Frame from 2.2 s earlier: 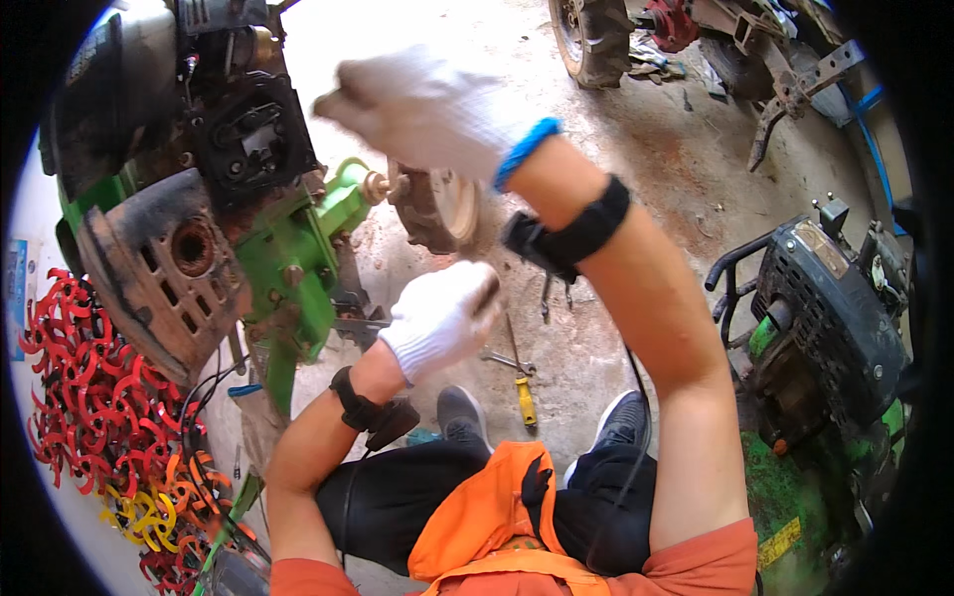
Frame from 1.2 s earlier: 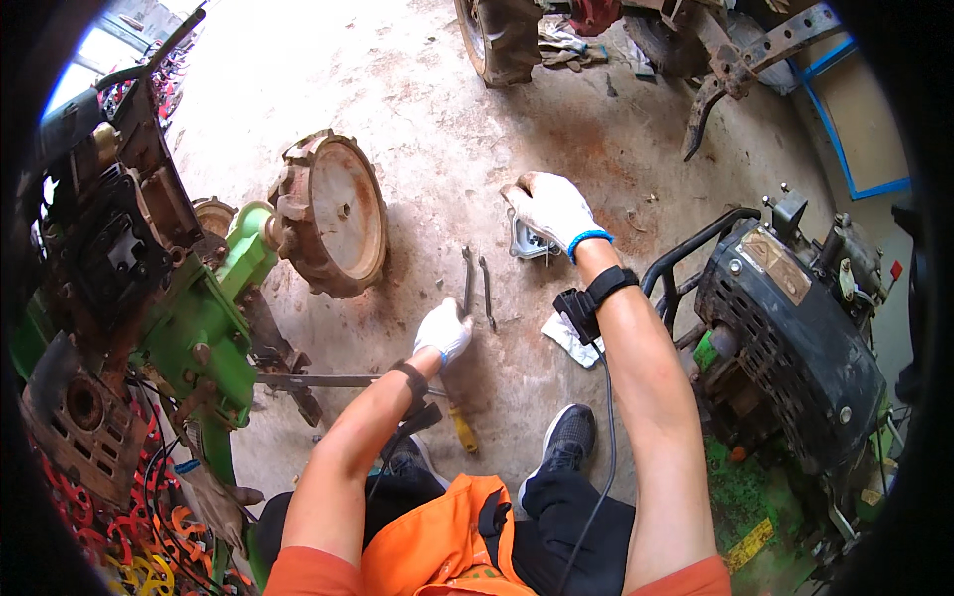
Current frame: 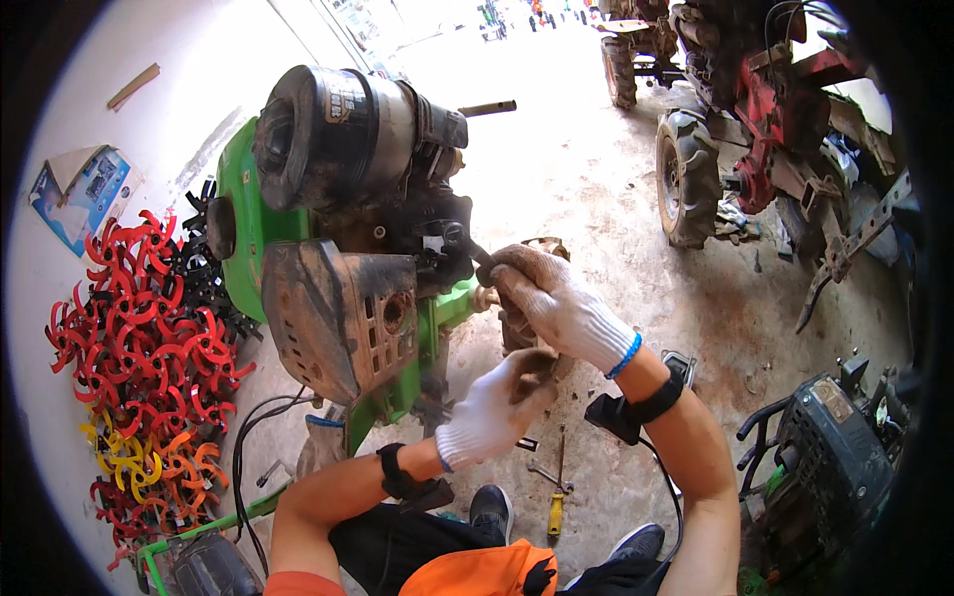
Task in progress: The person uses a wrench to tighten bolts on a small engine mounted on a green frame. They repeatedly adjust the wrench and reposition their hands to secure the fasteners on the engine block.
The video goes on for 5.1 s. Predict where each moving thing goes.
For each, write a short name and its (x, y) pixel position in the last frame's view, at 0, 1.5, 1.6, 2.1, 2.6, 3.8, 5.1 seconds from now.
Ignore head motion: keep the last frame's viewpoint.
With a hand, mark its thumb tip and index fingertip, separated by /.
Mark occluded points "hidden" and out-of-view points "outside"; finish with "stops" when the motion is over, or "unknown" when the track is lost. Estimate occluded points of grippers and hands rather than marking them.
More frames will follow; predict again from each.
dark metal ring wrench: (495, 271) (496, 223) (483, 240) (473, 282) (463, 304) (449, 311) (496, 230)
left hand: (551, 387)/(540, 353) (567, 426)/(576, 396) (570, 428)/(578, 396) (501, 343)/(490, 309) (484, 335)/(505, 341) (494, 332)/(516, 339) (519, 327)/(530, 316)
right hand: (494, 278)/(487, 277) (509, 254)/(509, 273) (499, 271)/(495, 292) (503, 341)/(498, 342) (473, 249)/(468, 222) (474, 242)/(468, 231) (504, 233)/(515, 241)

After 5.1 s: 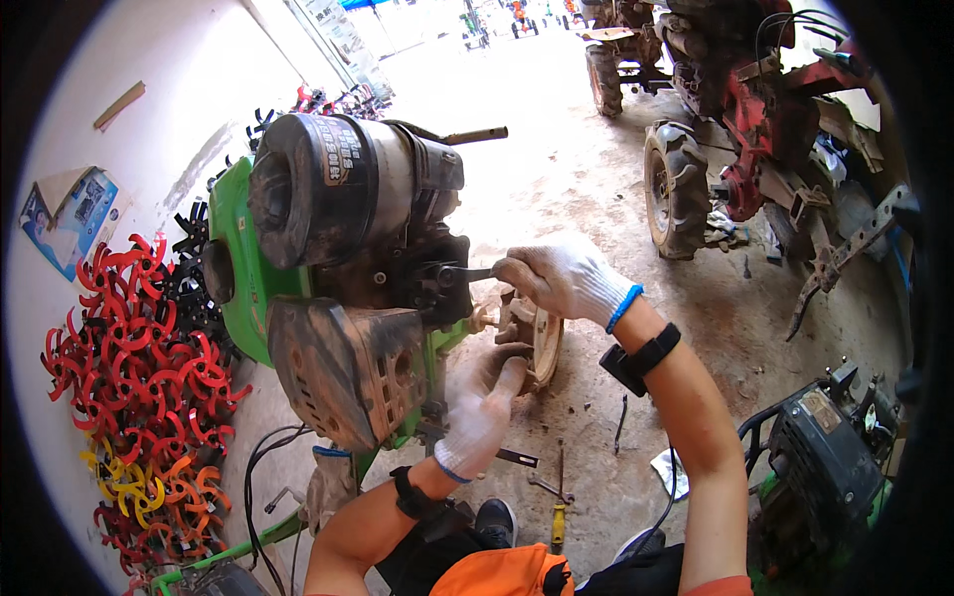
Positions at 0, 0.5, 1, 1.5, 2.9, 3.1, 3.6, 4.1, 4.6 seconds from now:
dark metal ring wrench: (495, 273) (481, 243) (473, 320) (496, 306) (468, 319) (474, 342) (494, 282) (487, 259) (469, 320)
left hand: (518, 357)/(527, 344) (523, 367)/(531, 356) (474, 364)/(483, 364) (462, 364)/(480, 371) (458, 371)/(470, 376) (450, 374)/(466, 378) (468, 366)/(486, 369) (487, 366)/(501, 371) (487, 374)/(500, 373)
right hand: (501, 268)/(511, 271) (478, 240)/(505, 213) (480, 329)/(474, 344) (502, 303)/(499, 317) (477, 341)/(475, 363) (490, 343)/(491, 370) (508, 281)/(514, 290) (482, 254)/(503, 230) (472, 343)/(469, 323)

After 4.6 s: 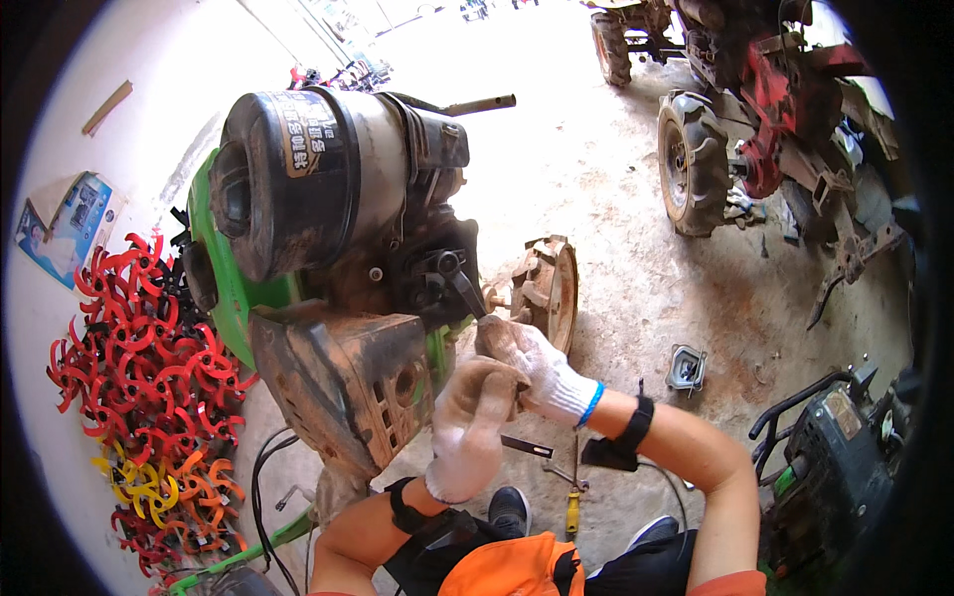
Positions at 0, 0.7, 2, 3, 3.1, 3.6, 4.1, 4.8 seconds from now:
dark metal ring wrench: (479, 308) (513, 277) (500, 255) (501, 297) (499, 307) (508, 371) (505, 374) (562, 308)
left hand: (500, 374)/(514, 371) (507, 393)/(525, 395) (534, 393)/(549, 392) (485, 387)/(483, 352) (488, 376)/(485, 344) (509, 361)/(524, 349) (513, 357)/(539, 366) (540, 335)/(541, 318)
right hand: (482, 335)/(478, 311) (527, 282)/(523, 283) (501, 245)/(526, 248) (499, 334)/(498, 316) (507, 344)/(491, 316) (535, 345)/(537, 326) (483, 271)/(460, 255) (583, 316)/(584, 313)

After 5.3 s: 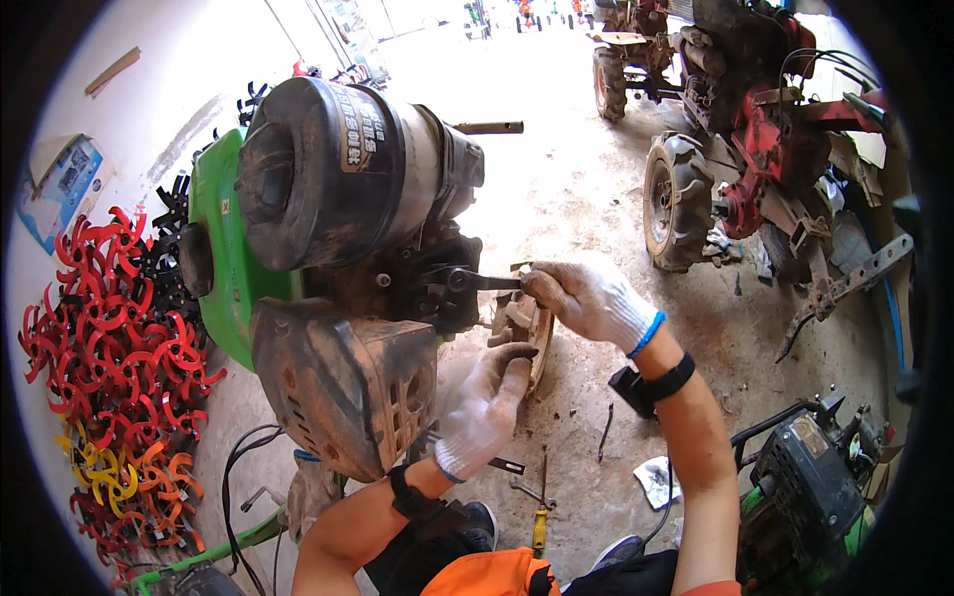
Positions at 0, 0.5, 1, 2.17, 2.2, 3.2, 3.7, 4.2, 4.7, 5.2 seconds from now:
dark metal ring wrench: (511, 283) (499, 258) (499, 316) (510, 281) (510, 276) (496, 275) (470, 321) (487, 379) (479, 387) (478, 388)
left hand: (523, 362)/(530, 349) (529, 364)/(533, 349) (530, 367)/(531, 353) (460, 363)/(473, 365) (461, 363)/(474, 365) (481, 363)/(496, 367) (453, 362)/(455, 348) (477, 359)/(499, 369) (477, 395)/(490, 384) (490, 411)/(503, 401)
right hand: (529, 279)/(528, 282) (507, 240)/(540, 232) (503, 312)/(507, 334) (526, 280)/(534, 288) (526, 274)/(536, 279) (507, 272)/(506, 273) (461, 362)/(456, 368) (545, 392)/(566, 380) (500, 496)/(520, 472) (501, 500)/(515, 465)

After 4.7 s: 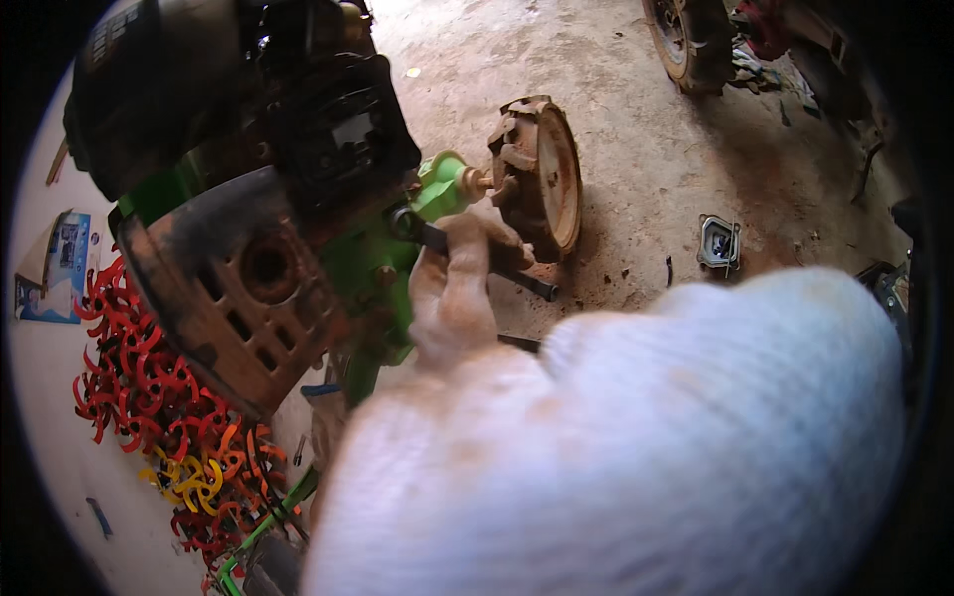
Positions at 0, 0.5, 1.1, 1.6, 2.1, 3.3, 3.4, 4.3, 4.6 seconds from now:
dark metal ring wrench: (474, 256) (470, 257) (482, 252) (488, 254) (464, 232) hidden hidden (473, 239) (522, 187)
left hand: (470, 267)/(491, 249) (490, 284)/(511, 268) (467, 263)/(490, 249) (476, 256)/(498, 245) (499, 233)/(519, 225) (475, 227)/(498, 225) (469, 224)/(494, 222) (483, 212)/(509, 192) (491, 206)/(517, 191)
right hand: (491, 415)/(513, 375) (492, 423)/(499, 364) (486, 408)/(473, 323) (492, 384)/(464, 268) (519, 314)/(497, 254) (522, 350)/(535, 307) (517, 333)/(533, 292) (507, 243)/(496, 163) (543, 182)/(543, 175)

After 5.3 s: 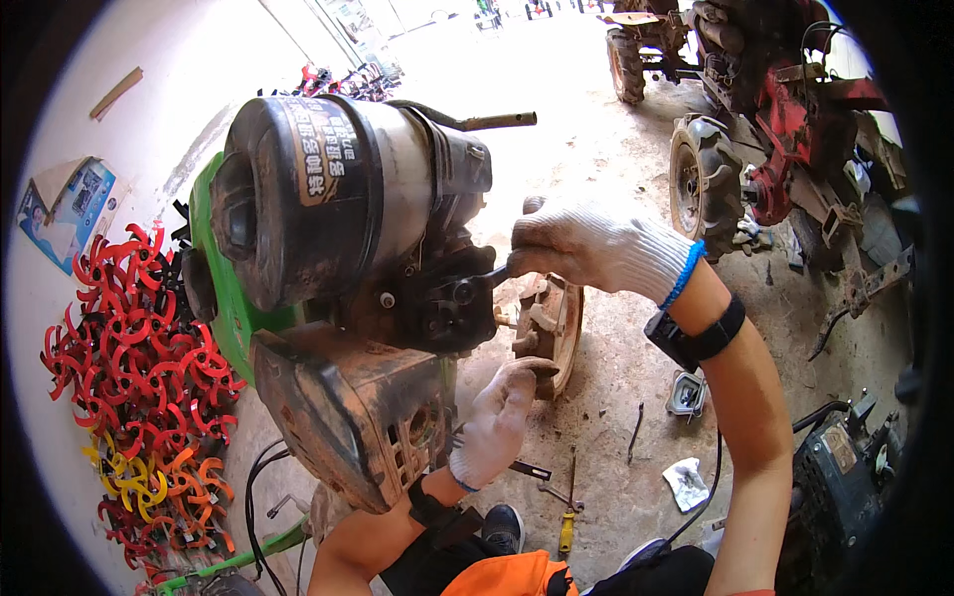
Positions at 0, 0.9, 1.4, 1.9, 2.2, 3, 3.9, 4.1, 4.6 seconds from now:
dark metal ring wrench: (504, 273) (487, 331) (525, 303) (499, 260) (493, 255) (450, 355) (485, 267) (470, 260) (470, 321)
left hand: (527, 372)/(547, 369) (495, 382)/(491, 363) (497, 357)/(533, 381) (506, 358)/(540, 383) (508, 358)/(541, 385) (483, 371)/(500, 363) (500, 355)/(533, 374) (504, 354)/(538, 375) (495, 378)/(508, 360)
right hand: (522, 265)/(512, 241) (499, 343)/(482, 346) (537, 300)/(548, 310) (501, 260)/(530, 244) (490, 255)/(508, 217) (461, 374)/(451, 353) (497, 269)/(486, 258) (486, 263)/(474, 250) (472, 331)/(461, 327)

